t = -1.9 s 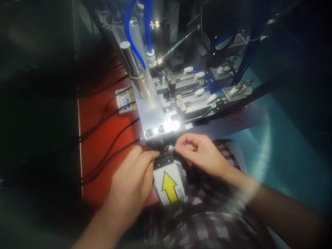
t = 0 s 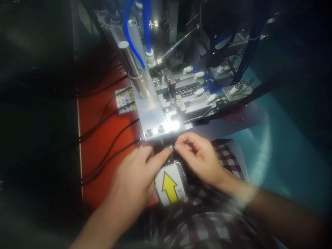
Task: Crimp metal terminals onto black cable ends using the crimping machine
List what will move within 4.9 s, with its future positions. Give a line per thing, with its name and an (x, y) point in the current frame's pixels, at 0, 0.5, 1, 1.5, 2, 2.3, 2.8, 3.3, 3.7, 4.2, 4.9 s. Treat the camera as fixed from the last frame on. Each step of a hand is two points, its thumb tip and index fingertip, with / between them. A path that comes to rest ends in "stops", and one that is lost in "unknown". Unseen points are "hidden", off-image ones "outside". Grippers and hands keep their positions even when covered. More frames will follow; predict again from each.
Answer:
black cable: (171, 148) (171, 148) (171, 148) (171, 147) (171, 147) (171, 147) (172, 148) (172, 148) (171, 148) (169, 150) (161, 155)
left hand: (151, 168)/(168, 150) (151, 169)/(168, 150) (150, 170)/(168, 150) (151, 170)/(168, 150) (150, 169)/(168, 150) (152, 166)/(168, 150) (151, 165)/(168, 150) (150, 163)/(167, 149) (152, 162)/(169, 149) (148, 161)/(164, 153) (137, 169)/(155, 157)

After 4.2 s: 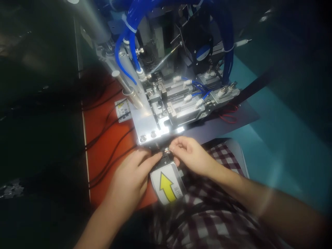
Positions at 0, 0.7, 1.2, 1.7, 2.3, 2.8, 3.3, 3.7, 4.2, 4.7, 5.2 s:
black cable: (164, 152) (158, 157) (150, 159) stops
left hand: (146, 163)/(160, 155) (137, 171)/(153, 160) (127, 176)/(141, 163) (124, 176)/(141, 165) (124, 175)/(140, 164) (126, 172)/(139, 162) (125, 173)/(140, 163) (124, 173)/(140, 164) (124, 173)/(139, 163) (121, 173)/(140, 163) (119, 173)/(140, 163)
right hand: (169, 148)/(171, 152) (168, 147)/(172, 153) (168, 147)/(173, 154) (178, 155)/(167, 153) (177, 154)/(168, 153) (168, 148)/(173, 155) (182, 159)/(168, 150) (178, 158)/(167, 152) (168, 146)/(173, 153) (170, 141)/(173, 155) (171, 142)/(175, 154)

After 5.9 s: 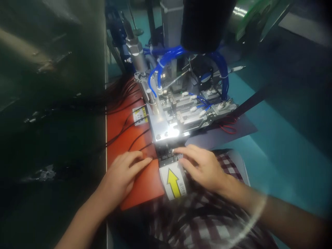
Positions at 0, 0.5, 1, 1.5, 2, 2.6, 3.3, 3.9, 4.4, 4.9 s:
black cable: (157, 158) (151, 158) (147, 144) (148, 146) (148, 145) (134, 155) stops
black cable: hidden hidden hidden hidden outside (175, 232) (183, 210) (186, 227) (182, 209) (180, 204)
left hand: (133, 166)/(150, 159) (132, 166)/(147, 161) (130, 155)/(143, 149) (132, 152)/(145, 147) (134, 152)/(146, 146) (134, 157)/(144, 148) (181, 223)/(182, 243) (194, 235)/(188, 236) (184, 208)/(178, 212) (182, 206)/(177, 211)
right hand: (182, 158)/(177, 151) (203, 179)/(199, 173) (200, 197)/(196, 194) (190, 217)/(188, 220) outside (191, 243)/outside (192, 209)/(191, 211) (189, 216)/(188, 226) (197, 202)/(188, 203) (197, 207)/(184, 205)

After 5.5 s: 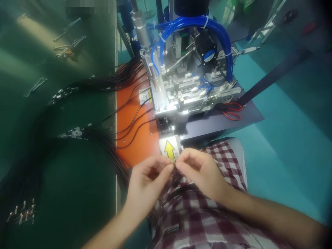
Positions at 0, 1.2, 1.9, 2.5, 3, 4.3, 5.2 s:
black cable: (174, 163) (166, 135) (168, 139) (169, 139) (171, 141) (174, 146) (175, 146)
left hand: (175, 166)/(173, 167) (165, 134)/(162, 141) (168, 137)/(166, 143) (170, 139)/(168, 142) (172, 142)/(170, 144) (174, 145)/(172, 149) (175, 147)/(172, 151)
right hand: (176, 164)/(179, 170) (168, 136)/(169, 138) (169, 139)/(172, 141) (178, 143)/(171, 136) (176, 142)/(177, 146) (185, 149)/(176, 145) (177, 146)/(177, 147)

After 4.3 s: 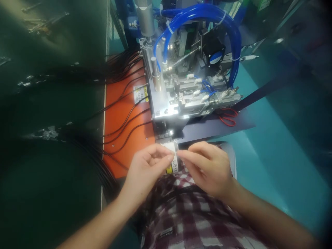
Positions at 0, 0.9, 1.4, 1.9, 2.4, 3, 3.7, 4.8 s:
black cable: (174, 155) (176, 156) (177, 156) (176, 155) (176, 156) (180, 171) (173, 153) (170, 145)
left hand: (175, 155)/(172, 158) (176, 157)/(171, 161) (176, 158)/(172, 161) (175, 156)/(171, 159) (176, 158)/(173, 160) (182, 175)/(176, 174) (176, 154)/(172, 158) (170, 145)/(165, 153)
right hand: (186, 159)/(177, 154) (178, 155)/(178, 157) (178, 155)/(179, 156) (184, 162)/(179, 154) (184, 162)/(180, 161) (182, 169)/(183, 172) (175, 148)/(178, 154) (170, 146)/(173, 148)

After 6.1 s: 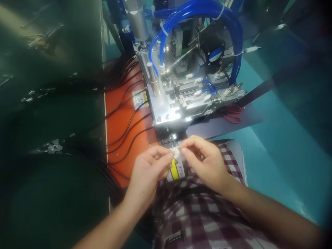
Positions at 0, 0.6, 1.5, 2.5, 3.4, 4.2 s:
black cable: (174, 151) (175, 155) (177, 155) (177, 156) (174, 153) (175, 140)
left hand: (176, 153)/(170, 160) (175, 153)/(171, 159) (178, 155)/(174, 159) (177, 154)/(175, 157) (177, 155)/(174, 155) (178, 139)/(174, 141)
right hand: (182, 151)/(180, 154) (177, 155)/(180, 156) (182, 148)/(183, 154) (184, 151)/(184, 158) (179, 151)/(178, 160) (177, 136)/(177, 141)

